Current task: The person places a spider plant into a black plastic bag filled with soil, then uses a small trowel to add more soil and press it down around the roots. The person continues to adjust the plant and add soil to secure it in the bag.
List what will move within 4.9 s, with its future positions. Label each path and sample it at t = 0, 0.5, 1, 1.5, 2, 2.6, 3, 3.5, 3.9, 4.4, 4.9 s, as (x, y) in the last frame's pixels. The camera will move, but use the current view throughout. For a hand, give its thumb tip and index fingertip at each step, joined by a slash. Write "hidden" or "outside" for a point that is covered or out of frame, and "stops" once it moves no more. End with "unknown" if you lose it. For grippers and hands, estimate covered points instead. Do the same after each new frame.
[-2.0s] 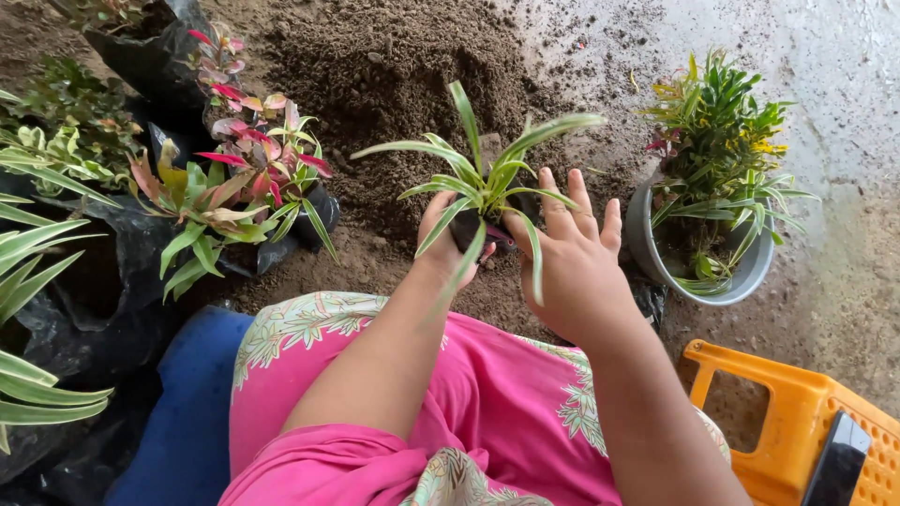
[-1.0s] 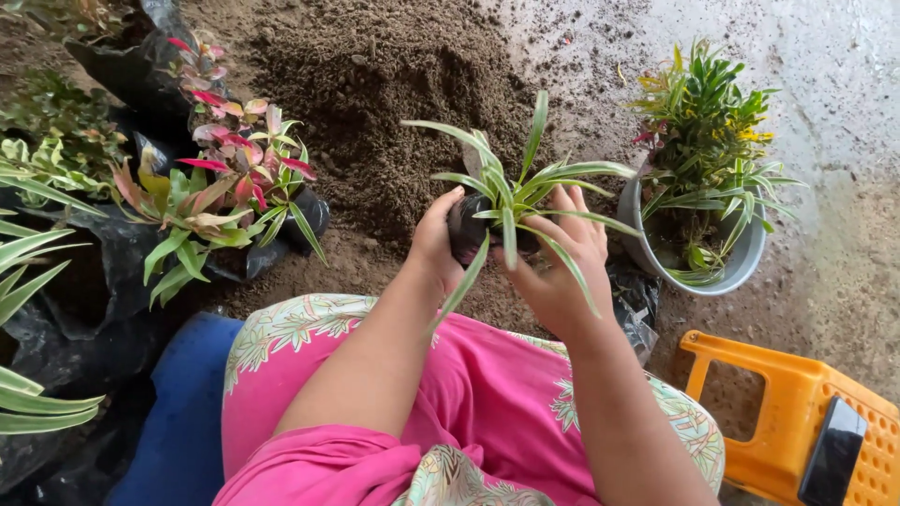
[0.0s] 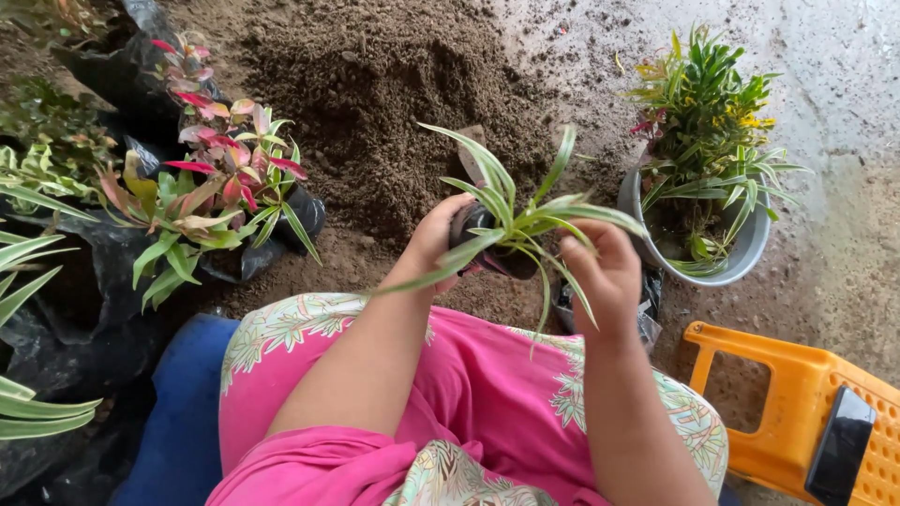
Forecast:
spider plant in small black plastic bag: (499, 239) (511, 269) (521, 260) (532, 207) (455, 207) (439, 218) (446, 223) (444, 228) (433, 226) (432, 215) (407, 221)
left hand: (479, 198)/(483, 214) (504, 219)/(506, 233) (503, 206)/(521, 229) (459, 198)/(490, 179) (417, 166)/(453, 174) (425, 170)/(468, 175) (427, 163)/(472, 173) (423, 167)/(468, 174) (410, 191)/(447, 198) (403, 164)/(450, 171) (385, 167)/(431, 174)
right hand: (552, 241)/(552, 229) (524, 242)/(528, 214) (525, 244)/(525, 227) (567, 190)/(571, 176) (485, 232)/(447, 202) (471, 246)/(439, 231) (466, 190)/(467, 193) (470, 263)/(480, 263) (424, 283)/(404, 210) (411, 315)/(349, 280) (485, 230)/(503, 202)

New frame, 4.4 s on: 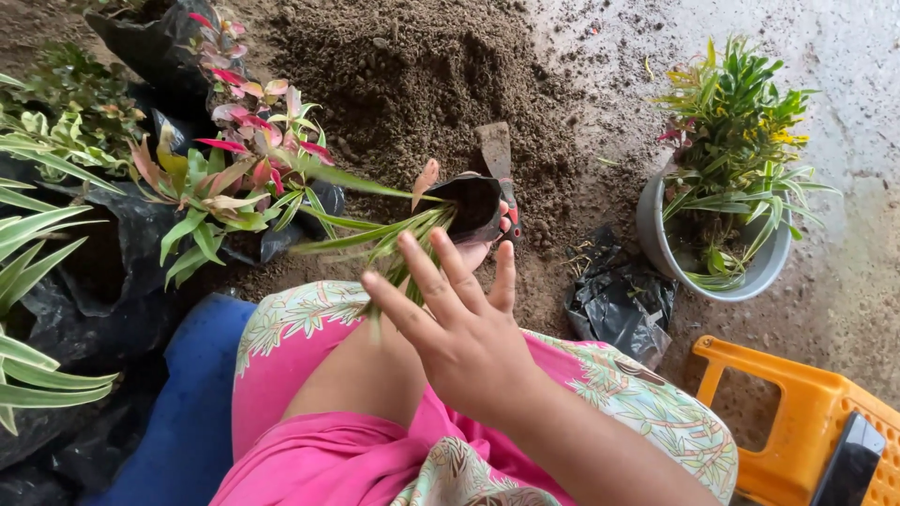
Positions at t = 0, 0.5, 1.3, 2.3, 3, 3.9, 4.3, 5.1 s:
spider plant in small black plastic bag: (453, 215) (428, 220) (423, 222) (429, 216) (459, 208) (467, 208) (470, 203) (479, 207)
small trowel with red and black handle: (502, 174) (502, 174) (485, 173) (482, 203) (601, 211) (600, 214) (614, 169) (513, 168)
left hand: (427, 161)/(475, 172) (409, 163)/(456, 173) (405, 169)/(452, 175) (407, 167)/(449, 174) (417, 166)/(448, 174) (425, 169)/(453, 182) (427, 168)/(453, 186) (436, 170)/(472, 183)
right hand: (430, 319)/(371, 281) (502, 232)/(522, 204) (489, 233)/(501, 218) (476, 239)/(493, 215) (608, 264)/(609, 211) (656, 284)/(645, 212) (623, 241)/(637, 174) (522, 232)/(506, 188)

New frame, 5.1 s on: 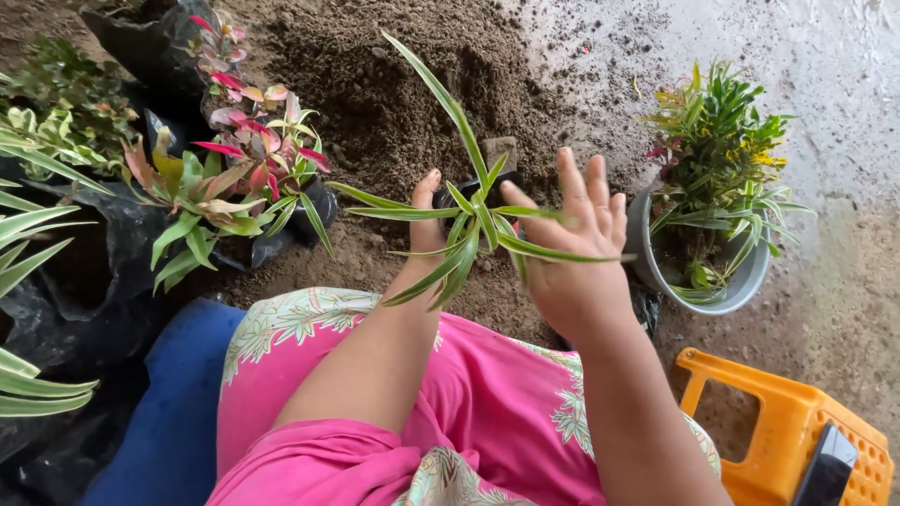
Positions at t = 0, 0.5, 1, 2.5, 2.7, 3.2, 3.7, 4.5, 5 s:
spider plant in small black plastic bag: (475, 211) (489, 212) (493, 215) (490, 229) (488, 231) (491, 237) (490, 237) (495, 239) (517, 253)
left hand: (434, 173)/(469, 187) (440, 173)/(472, 193) (453, 186)/(457, 184) (457, 183)/(491, 204) (459, 183)/(485, 212) (475, 188)/(507, 213) (469, 184)/(493, 220) (476, 201)/(492, 227) (504, 211)/(507, 226)
right hand: (519, 236)/(505, 192) (511, 240)/(517, 229) (500, 260)/(508, 250) (497, 274)/(518, 239) (501, 278)/(522, 232) (499, 282)/(513, 237) (507, 289)/(521, 248) (505, 285)/(502, 250) (528, 284)/(543, 261)

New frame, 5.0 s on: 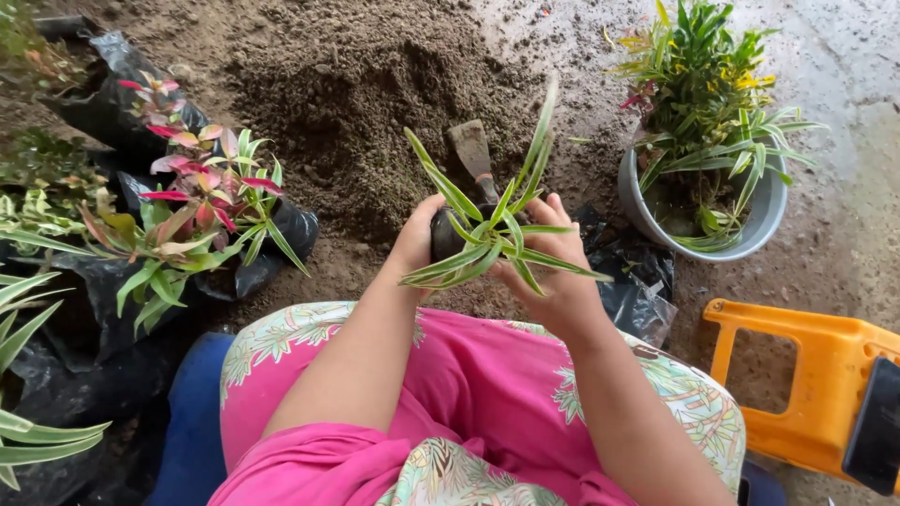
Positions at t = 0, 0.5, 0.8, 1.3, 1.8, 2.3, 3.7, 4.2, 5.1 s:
spider plant in small black plastic bag: (475, 236) (498, 245) (501, 244) (489, 222) (490, 224) (493, 231) (496, 222) (510, 216) (507, 219)
left hand: (458, 196)/(468, 210) (474, 203)/(474, 224) (477, 198)/(480, 226) (458, 183)/(462, 205) (459, 191)/(456, 212) (463, 196)/(460, 216) (451, 183)/(465, 211) (478, 216)/(476, 216) (484, 235)/(485, 217)
right hand: (482, 265)/(498, 240) (493, 249)/(505, 236) (497, 245)/(507, 231) (486, 267)/(502, 232) (477, 272)/(494, 228) (459, 282)/(482, 239) (498, 249)/(502, 245) (496, 252)/(509, 217) (493, 261)/(509, 217)

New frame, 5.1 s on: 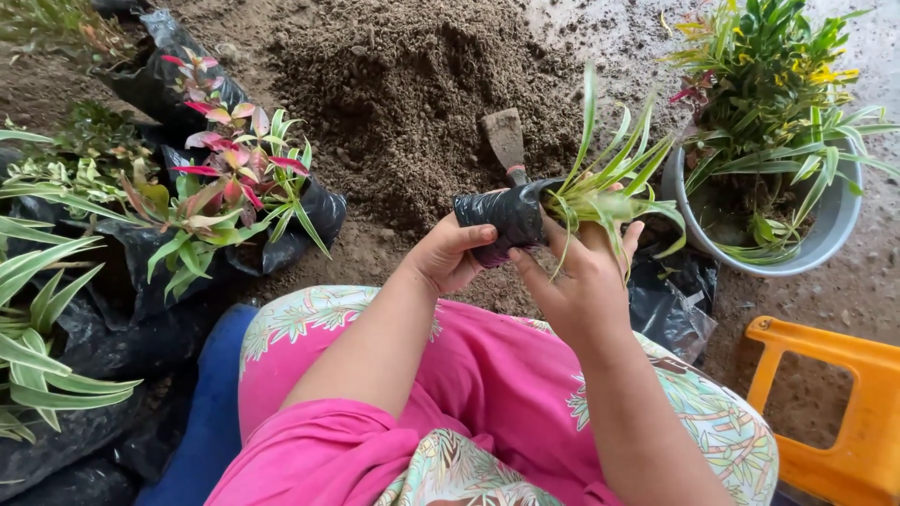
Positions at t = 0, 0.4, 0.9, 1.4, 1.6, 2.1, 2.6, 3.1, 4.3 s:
spider plant in small black plastic bag: (527, 214) (529, 214) (531, 221) (511, 232) (480, 228) (484, 227) (498, 236) (480, 243) (260, 269)
left hand: (503, 229)/(505, 210) (500, 234)/(504, 212) (483, 189)/(507, 204) (489, 195)/(509, 220) (482, 192)/(499, 210) (470, 190)/(494, 211) (482, 194)/(497, 224) (472, 205)/(479, 214) (214, 310)/(174, 308)
right hand: (507, 257)/(527, 212) (512, 258)/(530, 219) (532, 248)/(543, 242) (500, 260)/(505, 250) (501, 272)/(508, 240) (483, 274)/(496, 251) (489, 279)/(505, 237) (470, 279)/(489, 255) (323, 283)/(326, 270)

